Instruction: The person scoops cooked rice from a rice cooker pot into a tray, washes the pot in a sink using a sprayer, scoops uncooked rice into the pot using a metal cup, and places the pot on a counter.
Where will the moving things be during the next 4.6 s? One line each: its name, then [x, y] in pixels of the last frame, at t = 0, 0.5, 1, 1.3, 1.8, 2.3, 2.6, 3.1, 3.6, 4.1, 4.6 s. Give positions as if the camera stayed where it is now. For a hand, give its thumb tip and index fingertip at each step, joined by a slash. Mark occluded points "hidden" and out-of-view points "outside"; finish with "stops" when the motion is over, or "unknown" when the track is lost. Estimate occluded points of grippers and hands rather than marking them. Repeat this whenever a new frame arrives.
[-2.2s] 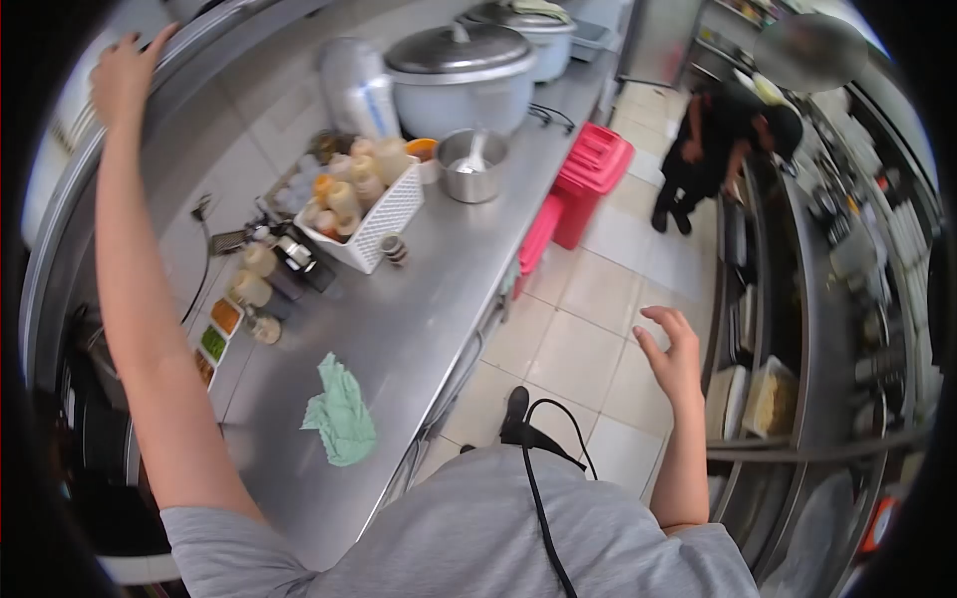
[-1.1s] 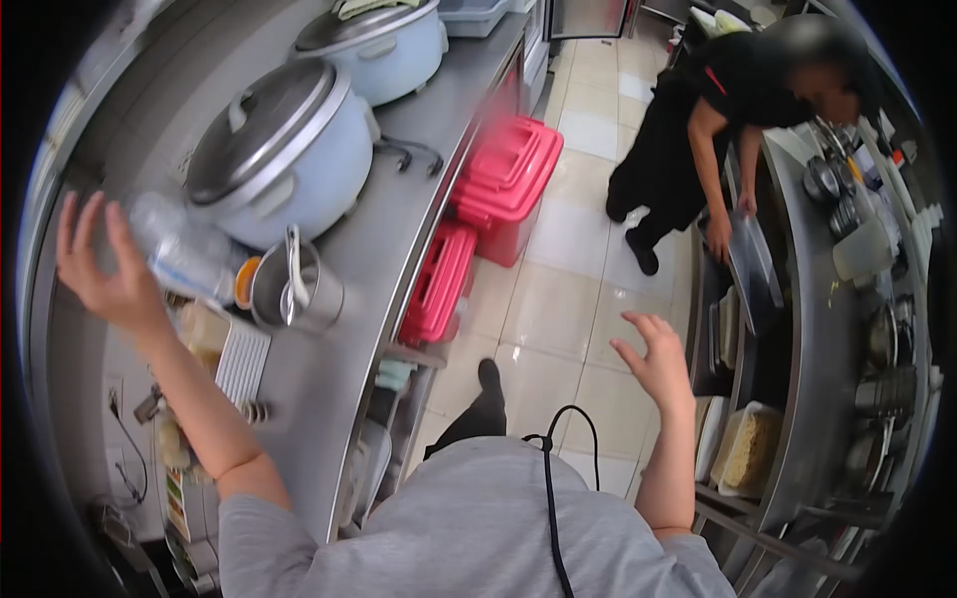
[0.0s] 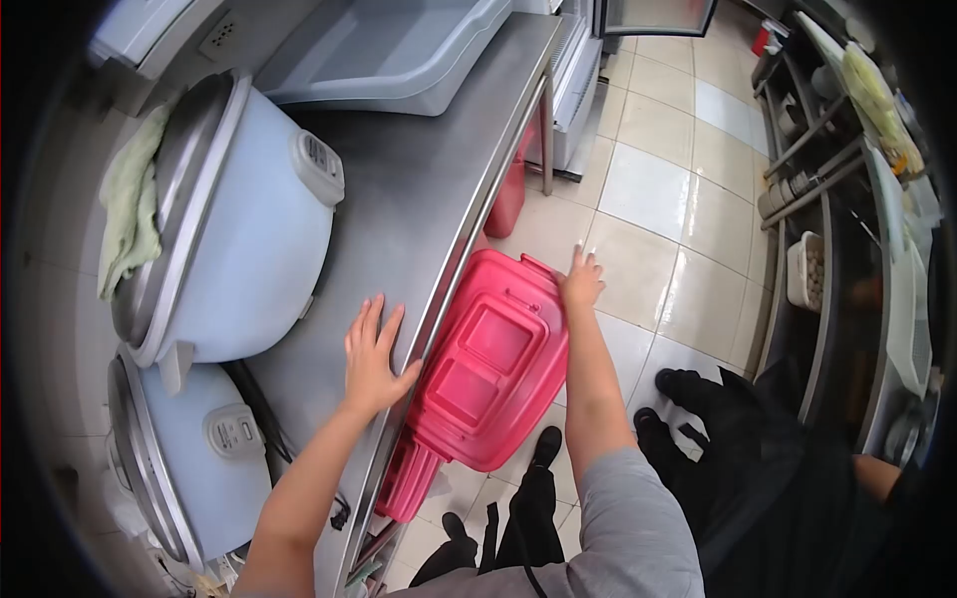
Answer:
red plastic bin: [486, 366] [494, 375] [514, 375] [508, 387] stops
red plastic bin lid: [486, 359] [492, 359] [514, 348] [509, 344] [506, 393] outside [505, 498] [516, 403] [504, 394] [499, 385] [499, 385]
gray plastic tray: [386, 52] [386, 52] [386, 52] [386, 52] [386, 52] [386, 52] [386, 52] [386, 52] [386, 52] [386, 52] [389, 28]
left hand: [415, 363]/[400, 308] [415, 361]/[400, 305] [414, 362]/[400, 307] [411, 362]/[399, 307] [410, 359]/[393, 313] [383, 371]/[362, 342] [358, 413]/[346, 392] [352, 414]/[344, 398] [356, 420]/[342, 402] [355, 416]/[333, 392] [362, 410]/[341, 390]
right hand: [554, 268]/[580, 250] [584, 310]/[587, 332] [600, 294]/[618, 306] [614, 261]/[625, 275] [590, 366]/[591, 354] outside [575, 547]/[591, 548] [514, 492]/[508, 486] [523, 473]/[532, 461] [463, 88]/[482, 93] [520, 67]/[538, 67]

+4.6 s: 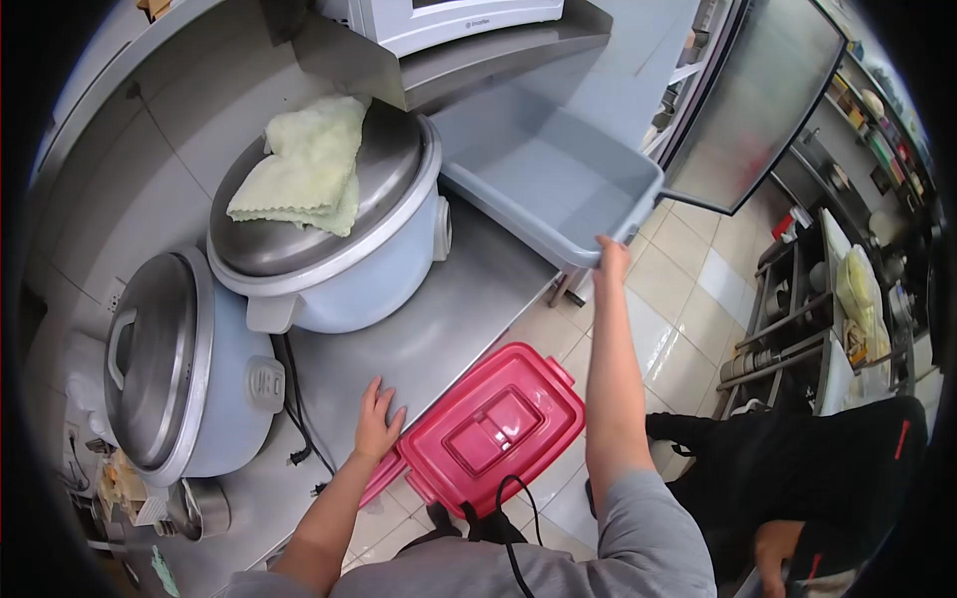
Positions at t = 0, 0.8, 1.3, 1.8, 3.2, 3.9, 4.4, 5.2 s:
red plastic bin: [490, 437] [490, 437] [514, 434] [491, 432] [500, 431] [497, 441] stops
red plastic bin lid: [492, 431] [498, 432] [446, 487] [405, 521] [475, 491] [498, 434] [506, 445] [506, 445]
gray plastic tray: [541, 172] [545, 280] [545, 280] [545, 280] [545, 280] [545, 280] [572, 225] [597, 497]
left hand: [402, 411]/[393, 391] [508, 507]/[498, 478] [401, 557]/[398, 547] [378, 583]/[374, 574] [411, 571]/[410, 556] [501, 501]/[509, 477] [493, 478]/[489, 467] [510, 459]/[500, 451]
right hand: [599, 235]/[608, 237] [522, 464]/[529, 466] [542, 467]/[541, 467] [499, 417]/[494, 405] [570, 407]/[574, 392] [620, 373]/[617, 361] [606, 279]/[628, 281] [696, 517]/[699, 494]

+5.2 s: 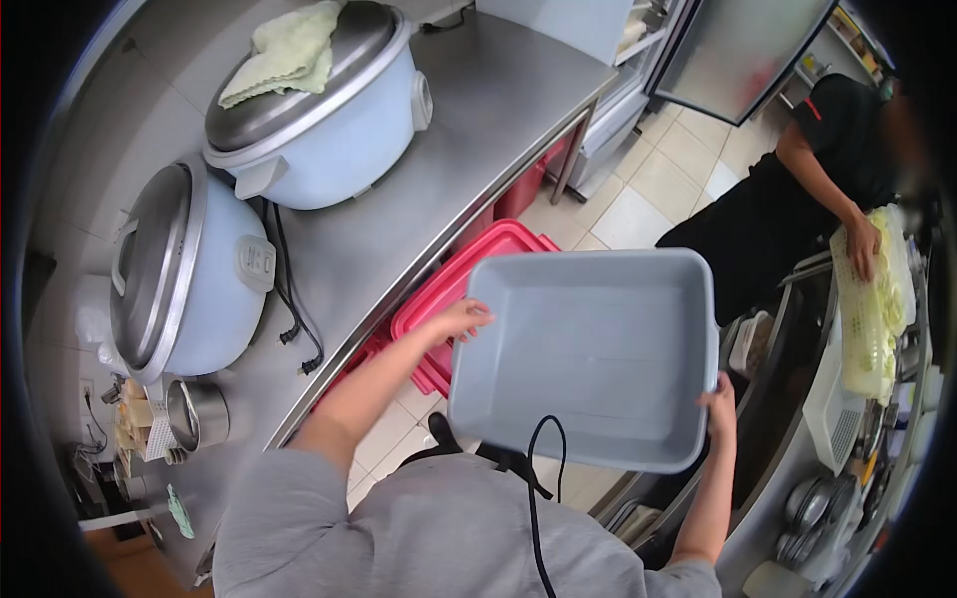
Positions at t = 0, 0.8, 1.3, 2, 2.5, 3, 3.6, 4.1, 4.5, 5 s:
gray plastic tray: [586, 359] [516, 339] [492, 325] [489, 313] [457, 332] stops
pale green cloth: [284, 52] [284, 52] [284, 52] [284, 52] [284, 52] [275, 49] [294, 6] [289, 43] [274, 46] [273, 48]
steel rice cooker lid: [304, 78] [304, 78] [304, 78] [304, 78] [304, 78] [304, 78] [284, 50] [286, 81] stops
large steel rice cooker lid with handle: [149, 266] [149, 266] [149, 266] [149, 266] [149, 266] [149, 266] [149, 266] [152, 271] [124, 248] [126, 250]
left hand: [493, 318]/[486, 314] [439, 410]/[430, 396] [422, 405]/[415, 395] [425, 394]/[412, 397] [208, 385]/[201, 363] [91, 374]/[90, 363] [95, 301]/[96, 293] [116, 260]/[112, 233] [91, 240]/[91, 217] [92, 242]/[92, 217]
right hand: [701, 401]/[703, 376] [678, 324]/[676, 318] [553, 350]/[541, 349] [569, 344]/[563, 348] [591, 225]/[587, 220] [260, 55]/[271, 21] outside [270, 45]/[265, 19] [261, 60]/[264, 34] [257, 65]/[264, 34]

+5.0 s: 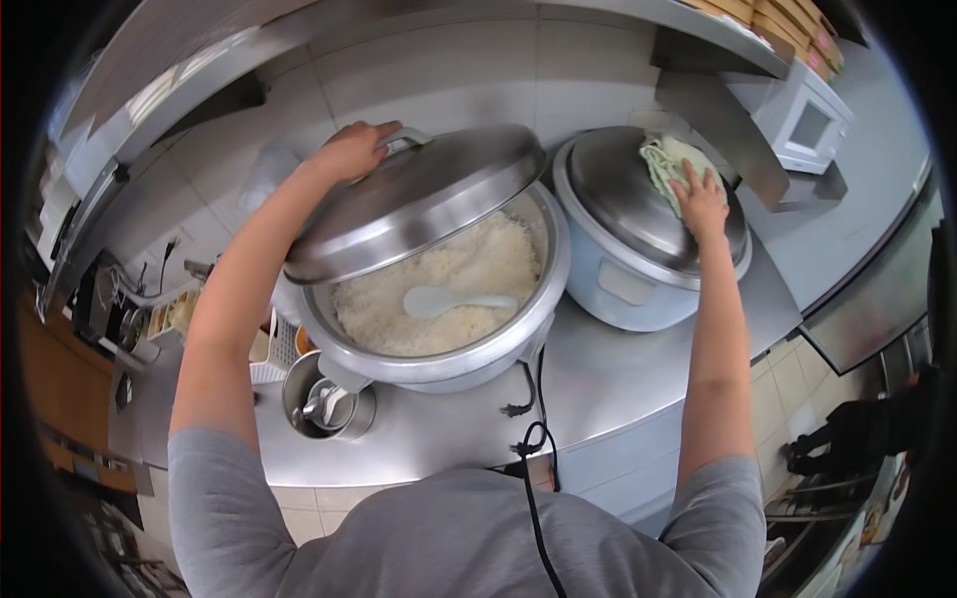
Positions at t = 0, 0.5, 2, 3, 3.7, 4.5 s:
large steel rice cooker lid with handle: [414, 202] [406, 185] [640, 175] [622, 172] stops
pale gray rice paddle: [452, 302] [452, 302] [452, 302] [468, 293] [469, 321] [439, 321]
left hand: [383, 151]/[400, 123] [376, 140]/[392, 116] [631, 128]/[642, 117] [328, 312]/[328, 309] [316, 307]/[316, 314] [237, 229]/[237, 222]
right hand: [673, 184]/[688, 162] [684, 159]/[679, 142] [725, 357]/[726, 350] [496, 307]/[498, 298] [425, 322]/[436, 298] [408, 322]/[415, 314]

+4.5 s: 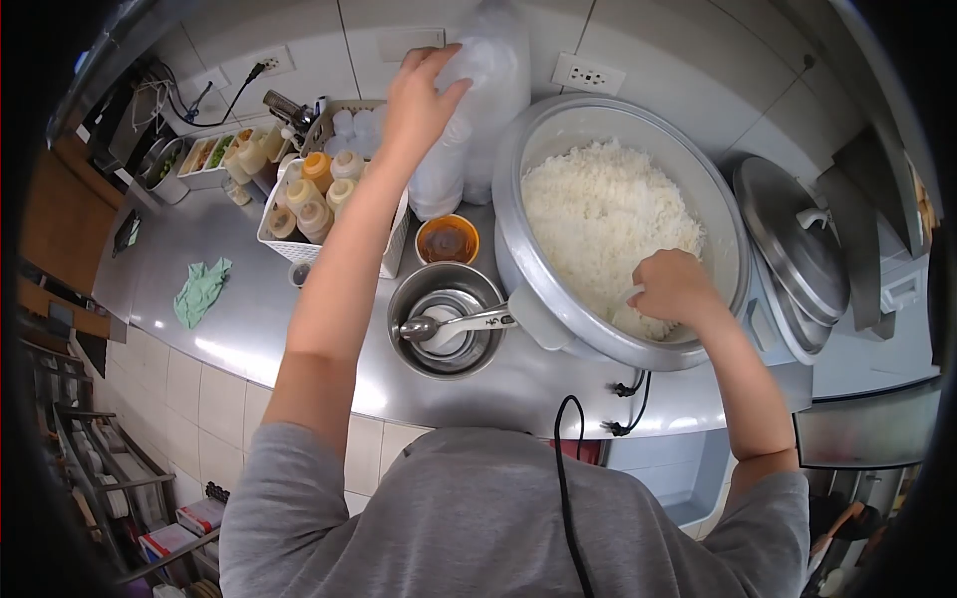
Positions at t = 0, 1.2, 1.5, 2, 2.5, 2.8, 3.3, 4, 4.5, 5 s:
pale gray rice paddle: [636, 296] [651, 257] [657, 189] [556, 244] [472, 291] [434, 313] stops
white rice paddle: [461, 327] [461, 327] [461, 327] [461, 327] [461, 327] [461, 327] [441, 346] [637, 246] [637, 294] [632, 268]
clear plastic bag: [481, 67] [479, 250] [264, 265] [224, 349] [484, 289] [567, 367] [494, 369] [738, 332] [722, 328] [687, 316]
right hand: [651, 301]/[654, 294] [682, 314]/[681, 292] [724, 241]/[712, 209] [454, 319]/[450, 312] [431, 266]/[480, 169] [444, 221]/[460, 100] [460, 337]/[459, 328] [704, 296]/[689, 275] [677, 292]/[671, 292] [654, 276]/[652, 273]

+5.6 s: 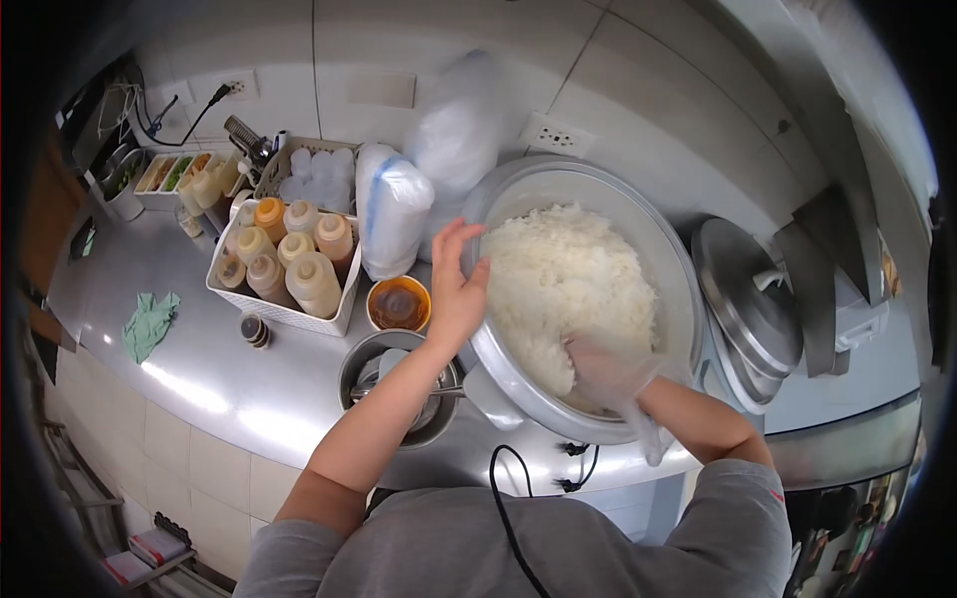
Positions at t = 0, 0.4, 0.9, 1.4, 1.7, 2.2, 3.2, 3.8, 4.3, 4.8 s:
white rice paddle: [585, 313] [581, 286] [628, 298] hidden hidden hidden [671, 553] [642, 532] [747, 407] [624, 357]
clear plastic bag: [616, 386] [685, 360] [687, 371] [622, 301] [640, 315] [708, 414] [640, 587] [653, 554] [756, 503] [711, 387]
slab of crusted rice: hidden [586, 246] [577, 245] [585, 230] [582, 235] [655, 254] [670, 530] [648, 505] [634, 511] [634, 511]
left hand: [484, 264]/[482, 229] [485, 264]/[479, 230] [488, 262]/[485, 225] [566, 209]/[565, 187] [563, 213]/[580, 197] [633, 234]/[662, 209] [759, 471]/[768, 455] [687, 425]/[693, 405] [554, 318]/[548, 296] [541, 315]/[536, 307]
right hand: [574, 371]/[569, 360] [623, 350]/[609, 326] [645, 333]/[644, 321] [584, 283]/[585, 276] [602, 287]/[599, 280] [683, 342]/[679, 323] [655, 557]/[657, 553] [645, 535]/[645, 536] [751, 459]/[759, 440] [660, 381]/[660, 378]

